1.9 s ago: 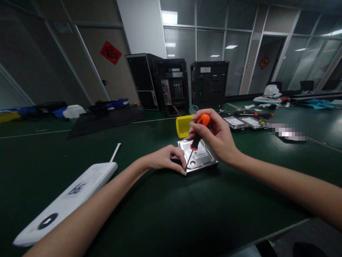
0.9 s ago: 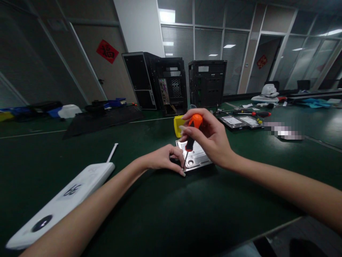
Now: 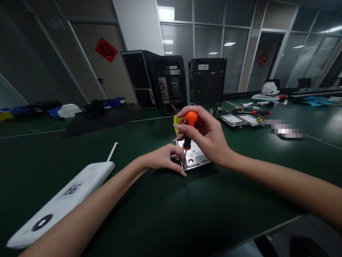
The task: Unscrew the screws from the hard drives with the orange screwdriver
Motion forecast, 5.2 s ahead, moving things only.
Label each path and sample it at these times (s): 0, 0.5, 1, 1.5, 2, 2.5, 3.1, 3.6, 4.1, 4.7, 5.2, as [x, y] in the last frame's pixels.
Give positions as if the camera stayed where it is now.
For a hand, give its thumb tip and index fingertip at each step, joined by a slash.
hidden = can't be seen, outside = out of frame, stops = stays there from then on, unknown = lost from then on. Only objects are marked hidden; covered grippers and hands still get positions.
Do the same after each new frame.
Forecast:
orange and black screwdriver: [188, 138] [187, 139] [183, 138] [184, 137] [186, 142] [187, 143] [189, 139] [192, 134] [190, 137] [190, 136] [196, 129]
small screw: hidden hidden hidden [185, 180] [184, 183] [181, 181] [186, 167] [184, 175] [184, 175] [184, 175] [186, 171]
left hand: [184, 175]/[186, 169] [185, 176]/[186, 169] [185, 176]/[185, 167] [183, 177]/[186, 169] [185, 184]/[186, 181] [181, 181]/[182, 180] [184, 168]/[186, 167] [182, 179]/[186, 169] [179, 177]/[180, 175] [186, 170]/[188, 169] [183, 178]/[185, 177]
right hand: [181, 131]/[179, 118] [179, 130]/[177, 117] [172, 129]/[169, 117] [174, 127]/[171, 115] [175, 134]/[172, 122] [175, 137]/[172, 125] [179, 132]/[176, 120] [182, 126]/[181, 114] [179, 130]/[178, 119] [180, 129]/[178, 118] [187, 116]/[185, 109]

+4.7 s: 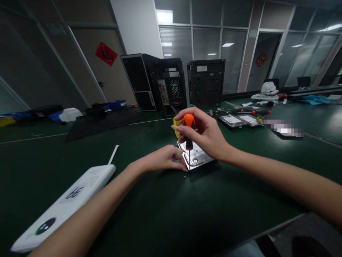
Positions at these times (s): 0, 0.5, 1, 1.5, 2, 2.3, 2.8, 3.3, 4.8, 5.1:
orange and black screwdriver: [189, 140] [195, 132] [193, 134] [193, 135] [193, 135] [193, 136] [191, 137] [190, 138] [186, 138] [189, 137]
small screw: [185, 176] [186, 173] [188, 169] [189, 166] [189, 166] [189, 168] hidden hidden hidden hidden
left hand: [186, 172]/[188, 172] [183, 180]/[185, 179] [184, 178]/[186, 178] [187, 168]/[190, 167] [186, 168]/[189, 167] [186, 170]/[190, 168] [188, 174]/[190, 167] [191, 174]/[191, 168] [193, 177]/[192, 170] [193, 177]/[192, 169]
right hand: [178, 133]/[176, 122] [185, 120]/[184, 112] [184, 124]/[182, 115] [183, 126]/[180, 117] [183, 125]/[181, 116] [183, 125]/[180, 116] [181, 128]/[178, 116] [180, 128]/[179, 119] [178, 119]/[176, 118] [177, 123]/[179, 119]

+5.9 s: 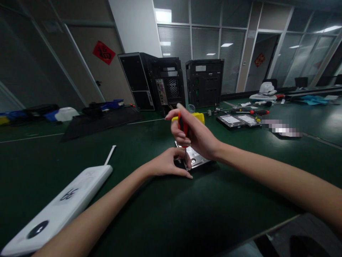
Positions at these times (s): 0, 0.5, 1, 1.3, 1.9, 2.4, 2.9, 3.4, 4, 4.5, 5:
orange and black screwdriver: [184, 136] [178, 140] [184, 136] [182, 139] [182, 138] [182, 137] [181, 139] [182, 136] [179, 140] [183, 136] [185, 135]
left hand: [192, 177]/[190, 170] [192, 178]/[190, 170] [192, 177]/[190, 170] [193, 177]/[191, 169] [192, 177]/[191, 169] [193, 177]/[191, 162] [192, 176]/[189, 161] [193, 177]/[190, 165] [192, 177]/[192, 167] [193, 178]/[191, 166] [192, 177]/[188, 161]
right hand: [180, 111]/[171, 123] [170, 111]/[165, 125] [185, 104]/[169, 116] [177, 107]/[168, 124] [173, 114]/[172, 122] [180, 106]/[163, 119] [178, 109]/[169, 120] [175, 115]/[171, 115] [174, 116]/[169, 120] [180, 107]/[170, 118] [180, 112]/[177, 116]

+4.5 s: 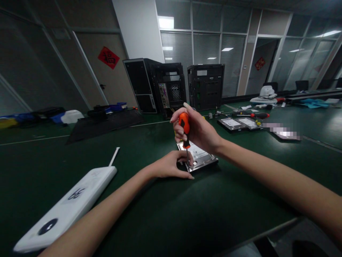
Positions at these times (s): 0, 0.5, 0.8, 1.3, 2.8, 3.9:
right hand: [183, 111]/[174, 122] [184, 116]/[181, 120] [179, 117]/[179, 120] [180, 117]/[175, 123] [181, 120]/[183, 127] [182, 114]/[175, 131]

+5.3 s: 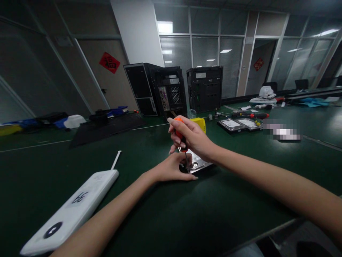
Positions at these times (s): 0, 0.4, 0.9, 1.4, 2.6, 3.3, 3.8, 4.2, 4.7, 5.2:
orange and black screwdriver: [183, 142] [183, 143] [185, 142] [183, 141] [185, 137] [186, 138] [187, 139] [187, 137] [186, 139] [184, 138]
left hand: [197, 179]/[192, 168] [198, 178]/[190, 169] [198, 178]/[190, 170] [198, 178]/[191, 167] [194, 172]/[187, 166] stops
right hand: [173, 123]/[170, 131] [178, 119]/[171, 129] [178, 124]/[174, 127] [180, 117]/[166, 122] [186, 115]/[177, 123] [179, 123]/[179, 122] [181, 120]/[181, 124] [184, 113]/[178, 121] [179, 126]/[179, 124] [181, 116]/[167, 120]

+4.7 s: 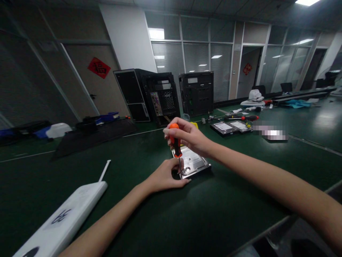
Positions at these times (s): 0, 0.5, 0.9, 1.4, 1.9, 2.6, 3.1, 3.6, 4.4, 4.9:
right hand: [169, 135]/[170, 133] [171, 125]/[157, 130] [172, 127]/[167, 129] [170, 125]/[159, 124] [170, 127]/[164, 130] [163, 134]/[165, 132] [172, 121]/[167, 136] [170, 123]/[157, 126] [167, 132]/[164, 131] [171, 125]/[161, 132]

